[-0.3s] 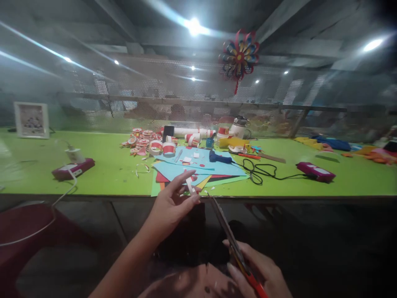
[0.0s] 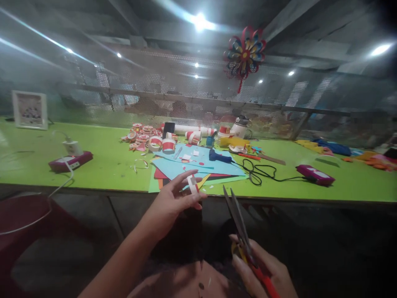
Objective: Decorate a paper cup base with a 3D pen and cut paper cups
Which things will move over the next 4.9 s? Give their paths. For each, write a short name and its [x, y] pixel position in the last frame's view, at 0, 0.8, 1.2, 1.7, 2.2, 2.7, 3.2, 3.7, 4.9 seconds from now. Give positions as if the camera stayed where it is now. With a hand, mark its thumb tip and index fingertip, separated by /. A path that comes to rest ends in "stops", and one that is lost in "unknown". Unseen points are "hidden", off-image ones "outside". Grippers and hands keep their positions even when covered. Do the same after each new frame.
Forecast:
scissors with red and yellow handles: [237, 250] [252, 250] [253, 217] [246, 228] [258, 225] [257, 210] [231, 211] [232, 210] [229, 214]
cut-off paper cup base: [193, 185] [204, 186] [205, 190] [208, 195] [220, 195] [225, 202] [214, 210] [209, 208] [206, 228]
left hand: [204, 194]/[198, 172] [208, 188]/[206, 179] [201, 182]/[206, 184] [203, 187]/[209, 187] [226, 206]/[222, 185] [231, 219]/[227, 188] [218, 232]/[215, 196] [213, 225]/[210, 196] [200, 238]/[213, 220]

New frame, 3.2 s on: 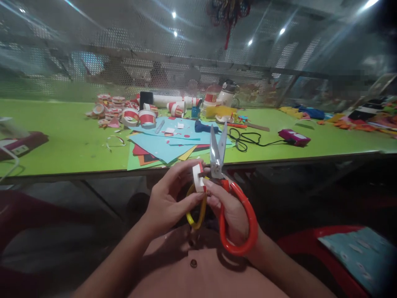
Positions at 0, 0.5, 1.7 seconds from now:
cut-off paper cup base: [199, 177] [194, 176] [192, 195]
left hand: [204, 198]/[198, 163] [199, 192]/[194, 164] [187, 205]/[199, 187]
right hand: [204, 178]/[197, 179] [204, 182]/[198, 170] [197, 194]/[196, 176]

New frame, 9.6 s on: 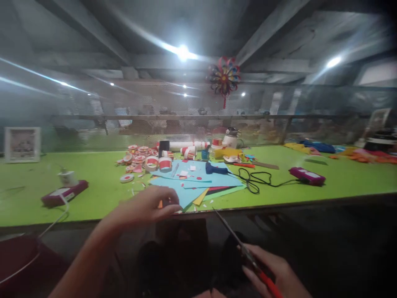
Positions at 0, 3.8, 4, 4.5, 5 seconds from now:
scissors with red and yellow handles: [247, 254] hidden hidden [235, 179] [215, 185]
short stack of red and white paper cups: [188, 151] hidden [192, 151] [190, 143] [184, 146]

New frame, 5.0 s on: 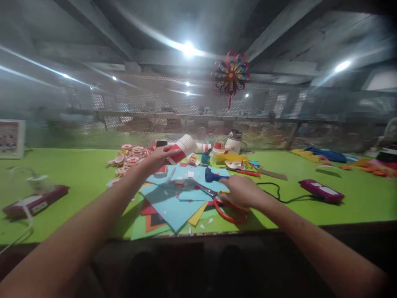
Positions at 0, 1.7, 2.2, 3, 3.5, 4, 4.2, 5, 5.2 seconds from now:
scissors with red and yellow handles: [215, 197] [212, 195] [213, 193] [220, 289] outside outside outside outside outside
short stack of red and white paper cups: [182, 149] [175, 159] stops
red and white paper cup: hidden [153, 183] [158, 176] [153, 199] [165, 218] [157, 224] [161, 225] [164, 228] [165, 228]
left hand: [180, 150]/[182, 149] [142, 175]/[148, 171] [150, 170]/[153, 165] [131, 184]/[151, 175] [149, 220]/[161, 195] [138, 228]/[161, 197] [145, 231]/[165, 198] [151, 234]/[169, 199] [153, 233]/[168, 200]
right hand: [218, 191]/[219, 183] [200, 179]/[201, 175] [217, 199]/[215, 191] outside/[201, 288] outside/[195, 293] outside outside outside outside

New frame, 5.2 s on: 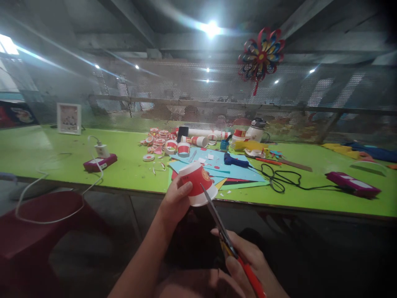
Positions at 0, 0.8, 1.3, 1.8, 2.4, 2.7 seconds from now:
scissors with red and yellow handles: [227, 242] [226, 244] [226, 242] [236, 249] [275, 259] [250, 251]
red and white paper cup: [198, 184] [199, 187] [201, 191] [205, 195] [200, 195] [206, 190]
left hand: [192, 183]/[198, 167] [193, 186]/[200, 172] [194, 189]/[204, 176] [191, 198]/[199, 167] [196, 198]/[201, 180] [204, 196]/[204, 179]
right hand: [226, 260]/[213, 234] [220, 263]/[213, 244] [223, 259]/[210, 243] [229, 261]/[222, 257] [275, 278]/[253, 260] [251, 273]/[234, 242]

